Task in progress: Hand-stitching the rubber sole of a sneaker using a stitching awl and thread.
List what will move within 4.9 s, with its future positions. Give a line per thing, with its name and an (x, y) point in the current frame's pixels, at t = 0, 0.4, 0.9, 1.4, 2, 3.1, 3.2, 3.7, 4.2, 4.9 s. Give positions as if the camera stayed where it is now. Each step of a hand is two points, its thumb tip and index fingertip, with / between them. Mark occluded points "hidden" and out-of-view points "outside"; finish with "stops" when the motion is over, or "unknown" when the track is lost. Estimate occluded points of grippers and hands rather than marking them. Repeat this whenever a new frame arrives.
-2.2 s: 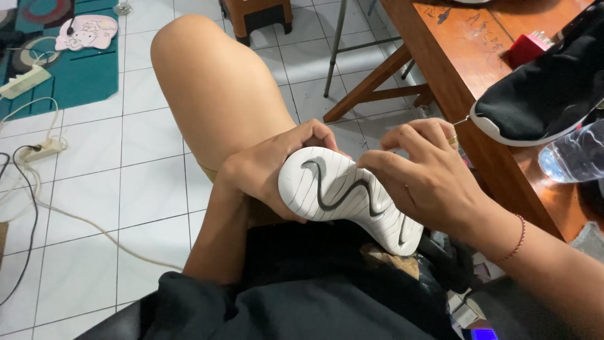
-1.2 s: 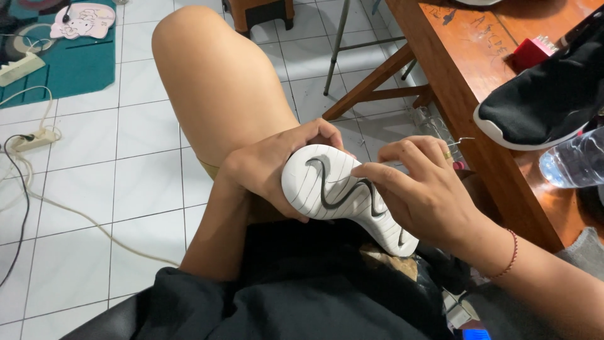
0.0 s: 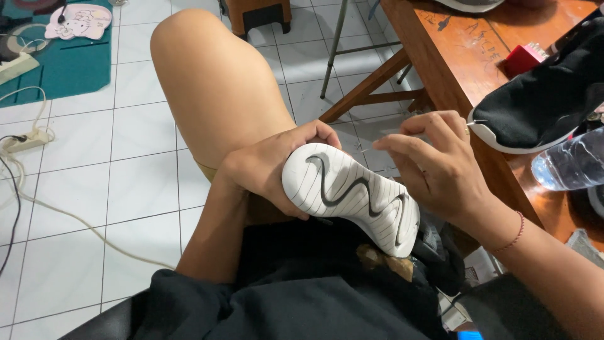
sneaker with white grooved sole: (351, 194) (348, 194) (348, 194) (350, 195) (349, 196) (346, 190) (346, 191) (345, 192) (342, 194) (318, 194)
thin metal awl: (423, 133) (400, 154) (400, 144) (408, 139) (424, 126) (401, 167) (401, 167) (391, 167) (388, 173) (363, 204)
left hand: (306, 219)/(338, 151) (303, 222)/(336, 153) (304, 223)/(333, 151) (304, 224)/(334, 153) (300, 227)/(333, 154) (304, 222)/(345, 151) (304, 221)/(345, 150) (303, 224)/(348, 152) (302, 225)/(348, 153) (276, 232)/(318, 157)
right hand: (393, 144)/(379, 145) (374, 168)/(358, 166) (376, 158)/(356, 163) (383, 150)/(364, 153) (389, 134)/(381, 131) (383, 172)/(369, 156) (383, 172)/(370, 155) (379, 173)/(363, 156) (377, 180)/(362, 163) (359, 221)/(342, 204)

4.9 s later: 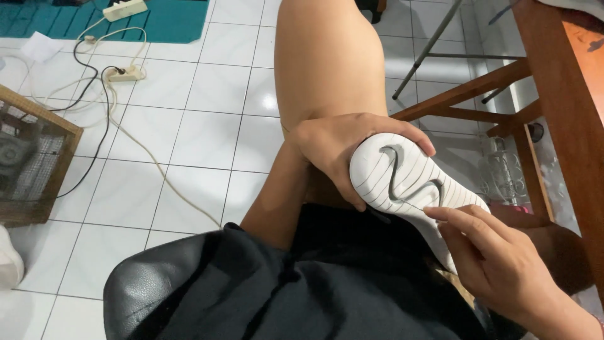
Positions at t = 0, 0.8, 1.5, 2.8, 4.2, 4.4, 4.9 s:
thin metal awl: (457, 215) (473, 214) (480, 206) (494, 195) (507, 180) (510, 176) (517, 175)
left hand: (360, 215)/(431, 153) (346, 211)/(428, 152) (349, 206)/(429, 145) (348, 210)/(435, 154) (351, 214)/(447, 149) (352, 215)/(447, 147) (352, 213)/(449, 140)
right hand: (444, 231)/(431, 208) (455, 222)/(433, 209) (456, 214)/(435, 203) (476, 196)/(460, 186) (480, 183)/(457, 174) (488, 177)/(462, 170) (495, 176)/(483, 161)

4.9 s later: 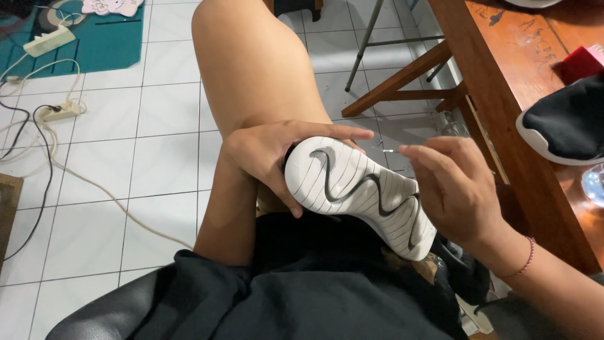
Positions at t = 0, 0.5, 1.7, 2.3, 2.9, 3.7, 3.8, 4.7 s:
thin metal awl: (436, 154) (401, 181) (400, 193) (411, 171) (402, 198) (402, 192) stops
left hand: (293, 221)/(367, 134) (294, 222)/(368, 136) (295, 221)/(367, 129) (297, 220)/(367, 125) (296, 219)/(367, 127) (299, 214)/(361, 144) stops
right hand: (419, 158)/(406, 146) (395, 188)/(376, 177) (391, 197)/(374, 187) (408, 175)/(385, 165) (395, 203)/(372, 192) (396, 200)/(375, 185) (402, 196)/(378, 185) (395, 198)/(374, 182)

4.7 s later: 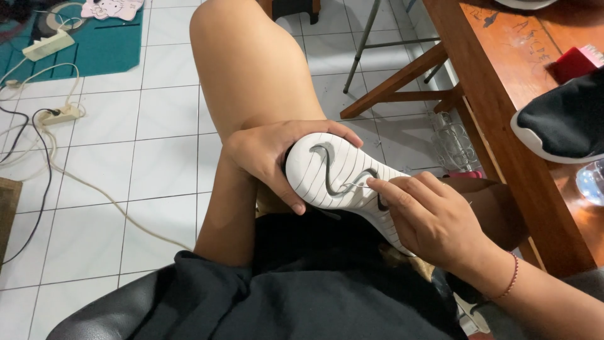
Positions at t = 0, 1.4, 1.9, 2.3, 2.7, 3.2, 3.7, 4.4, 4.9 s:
thin metal awl: (401, 190) (402, 194) (399, 197) (398, 198) (397, 198) (397, 198) (433, 176) (437, 172) (437, 180)
right hand: (393, 198)/(373, 182) (388, 200)/(372, 190) (385, 205)/(367, 192) (384, 207)/(365, 194) (384, 206)/(365, 195) (382, 207)/(366, 194) (404, 176)/(394, 171) (414, 172)/(397, 163) (410, 178)/(395, 173)

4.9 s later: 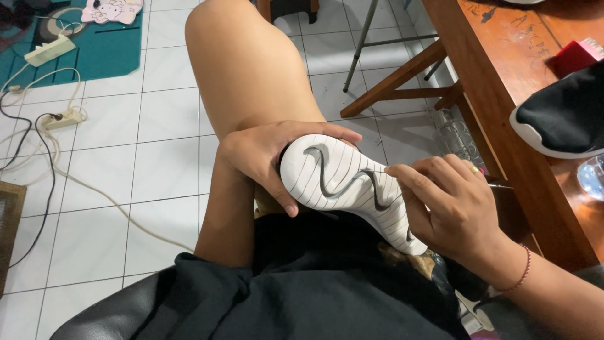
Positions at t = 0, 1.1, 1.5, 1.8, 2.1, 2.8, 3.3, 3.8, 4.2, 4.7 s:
thin metal awl: (435, 178) (434, 170) (432, 162) (433, 164) (434, 167) (436, 172) (440, 178) (441, 179) (441, 180) (405, 175)
right hand: (408, 175)/(393, 171) (407, 167)/(393, 161) (412, 161)/(396, 151) (410, 164)/(397, 151) (409, 168)/(396, 155) (410, 169)/(398, 160) (409, 172)/(396, 169) (406, 175)/(396, 174) (406, 177)/(396, 176) (394, 181)/(379, 166)

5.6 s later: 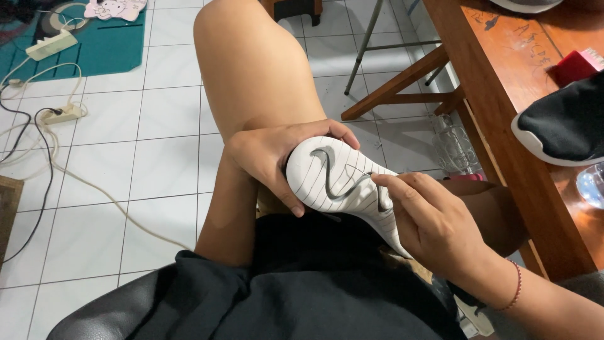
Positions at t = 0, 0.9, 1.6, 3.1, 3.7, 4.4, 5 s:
thin metal awl: (404, 186) (413, 194) (401, 209) (415, 188) (430, 165) (436, 161) (420, 183)
left hand: (296, 219)/(355, 149) (296, 216)/(348, 159) (298, 212)/(357, 145) stops
right hand: (397, 193)/(378, 176) (396, 200)/(382, 187) (378, 219)/(371, 206) (390, 196)/(380, 188) (403, 174)/(398, 170) (409, 168)/(401, 164) (399, 189)/(389, 185)

